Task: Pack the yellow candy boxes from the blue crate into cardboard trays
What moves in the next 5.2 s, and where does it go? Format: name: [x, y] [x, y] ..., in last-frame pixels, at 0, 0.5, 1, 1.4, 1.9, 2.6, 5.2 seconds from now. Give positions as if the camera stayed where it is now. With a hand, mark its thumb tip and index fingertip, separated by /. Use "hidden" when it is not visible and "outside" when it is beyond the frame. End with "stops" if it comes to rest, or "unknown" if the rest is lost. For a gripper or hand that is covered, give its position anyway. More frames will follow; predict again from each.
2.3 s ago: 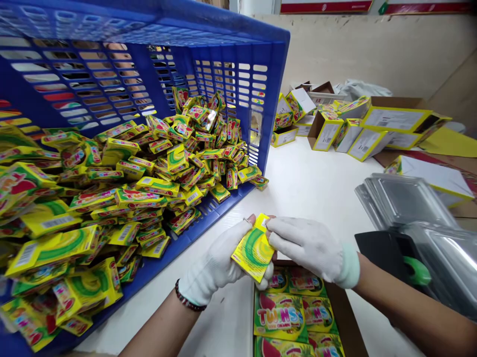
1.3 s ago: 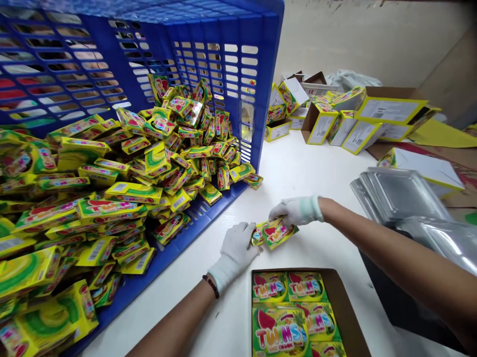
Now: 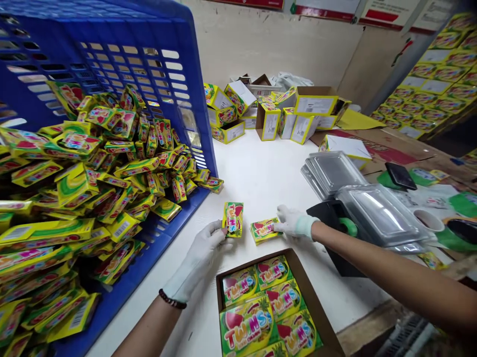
yellow candy box: [233, 219] [265, 224] [270, 226] [270, 226] [259, 225] [242, 224] hidden
yellow candy box: [213, 184] [213, 184] [244, 185] [265, 228] [259, 229] [245, 216] hidden
left hand: [232, 229]/[230, 223] [227, 201]/[227, 199] [243, 196]/[245, 192] [258, 221]/[246, 211] [255, 246]/[252, 226] [239, 238]/[230, 208] [133, 268]/[119, 258]
right hand: [270, 224]/[274, 215] [268, 223]/[258, 220] [255, 185]/[252, 187] [276, 229]/[269, 212] [265, 244]/[254, 207] [248, 228]/[248, 205] [263, 336]/[250, 297]

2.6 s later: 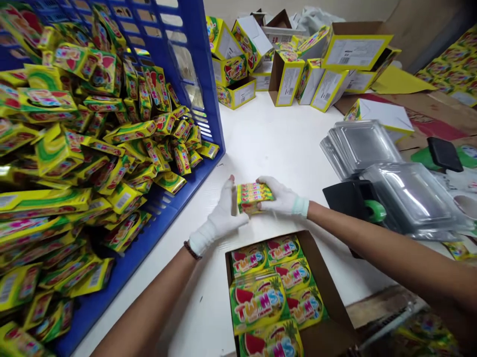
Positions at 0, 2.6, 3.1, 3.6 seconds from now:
yellow candy box: hidden hidden [309, 345] [288, 290]
left hand: [248, 217]/[238, 184] [138, 241]/[124, 230] outside/[314, 327] [209, 314]/[204, 273]
right hand: [258, 207]/[258, 182] [273, 316]/[259, 276] [317, 325]/[298, 301] [314, 334]/[284, 311]

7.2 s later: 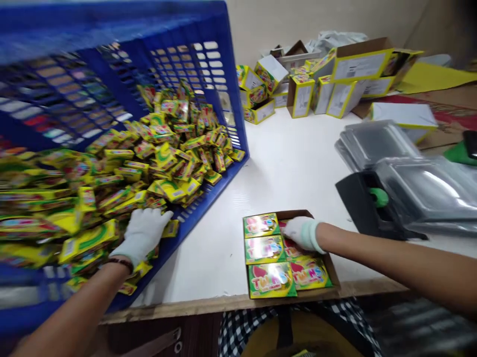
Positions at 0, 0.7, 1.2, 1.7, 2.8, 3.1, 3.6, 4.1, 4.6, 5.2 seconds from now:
yellow candy box: hidden [205, 219] [298, 221] [291, 233] hidden hidden hidden hidden hidden hidden
yellow candy box: hidden [213, 255] [215, 250] [218, 246] [311, 172] [316, 190] [307, 202] [295, 220] [287, 223] [286, 225]
left hand: [162, 221]/[170, 218] [196, 227]/[190, 223] [250, 238]/[246, 223] [223, 252]/[206, 234] [307, 228]/[308, 232] [308, 239]/[310, 238] [295, 191]/[296, 193] [279, 229]/[277, 210] [278, 232]/[276, 215] [279, 234]/[277, 216]
right hand: [298, 247]/[289, 240] [275, 214]/[271, 216] [300, 222]/[291, 218] [301, 244]/[289, 234] [317, 180]/[309, 173] [324, 195]/[311, 188] [315, 211]/[308, 205] [299, 216]/[296, 215] [289, 221]/[289, 220] [292, 225]/[288, 224]

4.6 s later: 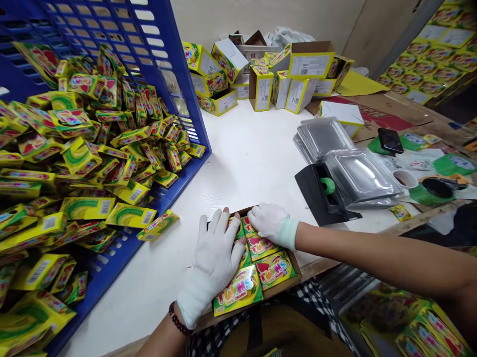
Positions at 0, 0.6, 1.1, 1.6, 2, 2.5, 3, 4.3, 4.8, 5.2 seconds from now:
yellow candy box: [158, 225] [158, 225] [157, 230] [243, 212] [252, 206] [254, 225] hidden hidden hidden hidden
yellow candy box: hidden hidden hidden hidden hidden hidden hidden [203, 202] [244, 186] [245, 184]
left hand: [243, 238]/[240, 218] [243, 240]/[241, 220] [152, 238]/[151, 229] [247, 231]/[251, 209] [241, 223]/[244, 212] [236, 237]/[237, 220] [164, 230]/[160, 209] [157, 207]/[162, 197] [216, 184]/[214, 173] [247, 186]/[244, 179]
right hand: [254, 222]/[254, 220] [258, 226]/[254, 224] [257, 235]/[248, 233] [258, 221]/[228, 190] [261, 209]/[256, 203] [259, 219]/[260, 221] [262, 236]/[248, 231] [208, 203]/[201, 200] [254, 187]/[245, 177] [249, 194]/[244, 182]

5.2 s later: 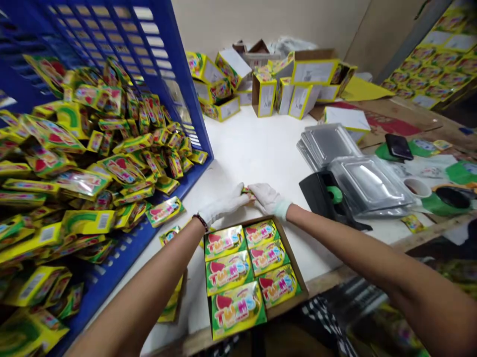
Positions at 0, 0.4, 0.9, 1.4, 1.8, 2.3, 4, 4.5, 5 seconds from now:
yellow candy box: [248, 192] [278, 231] [277, 288] [275, 289] [276, 288] [281, 310] [283, 293] stops
yellow candy box: [171, 300] [171, 300] [171, 300] [171, 300] [171, 300] [171, 300] [268, 248] [263, 238] hidden
yellow candy box: [171, 236] [171, 236] [171, 236] [171, 236] [171, 236] [171, 236] hidden [171, 240] [245, 215]
left hand: [250, 196]/[247, 187] [217, 237]/[215, 214] [258, 324]/[260, 286] [257, 323]/[265, 300] [256, 317]/[263, 299] [254, 317]/[261, 298] [192, 246]/[186, 232] [174, 257]/[161, 246] [233, 262]/[237, 235]
right hand: [253, 203]/[247, 191] [280, 230]/[264, 217] [273, 272]/[273, 278] [269, 273]/[269, 276] [255, 268]/[270, 272] [261, 285]/[267, 280] [271, 240]/[263, 236] [266, 259]/[270, 254] [253, 219]/[246, 189]

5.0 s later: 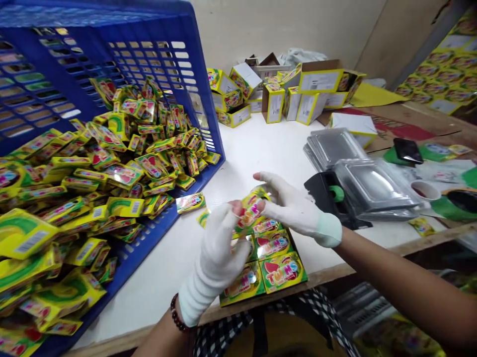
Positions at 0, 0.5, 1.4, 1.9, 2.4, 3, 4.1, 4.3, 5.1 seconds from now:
yellow candy box: [252, 208] [263, 224] hidden hidden hidden hidden hidden hidden hidden
yellow candy box: [203, 218] [203, 218] [206, 233] [250, 221] [263, 216] [265, 221] hidden hidden hidden
yellow candy box: [191, 203] [191, 203] [191, 203] [191, 203] [191, 203] [194, 201] [265, 216] [261, 218] [264, 221]
left hand: [239, 235]/[243, 205] [233, 225]/[234, 215] [201, 244]/[203, 228] [245, 236]/[240, 209] [250, 220]/[254, 207] [192, 208]/[189, 196] [254, 216]/[254, 199] [249, 217]/[251, 210] [266, 283]/[263, 241]
right hand: [256, 199]/[251, 178] [268, 220]/[265, 215] [266, 240]/[263, 225] [268, 205]/[258, 193] [274, 215]/[263, 208] [275, 237]/[268, 230] [269, 205]/[264, 206] [268, 203]/[261, 207] [268, 250]/[261, 227]

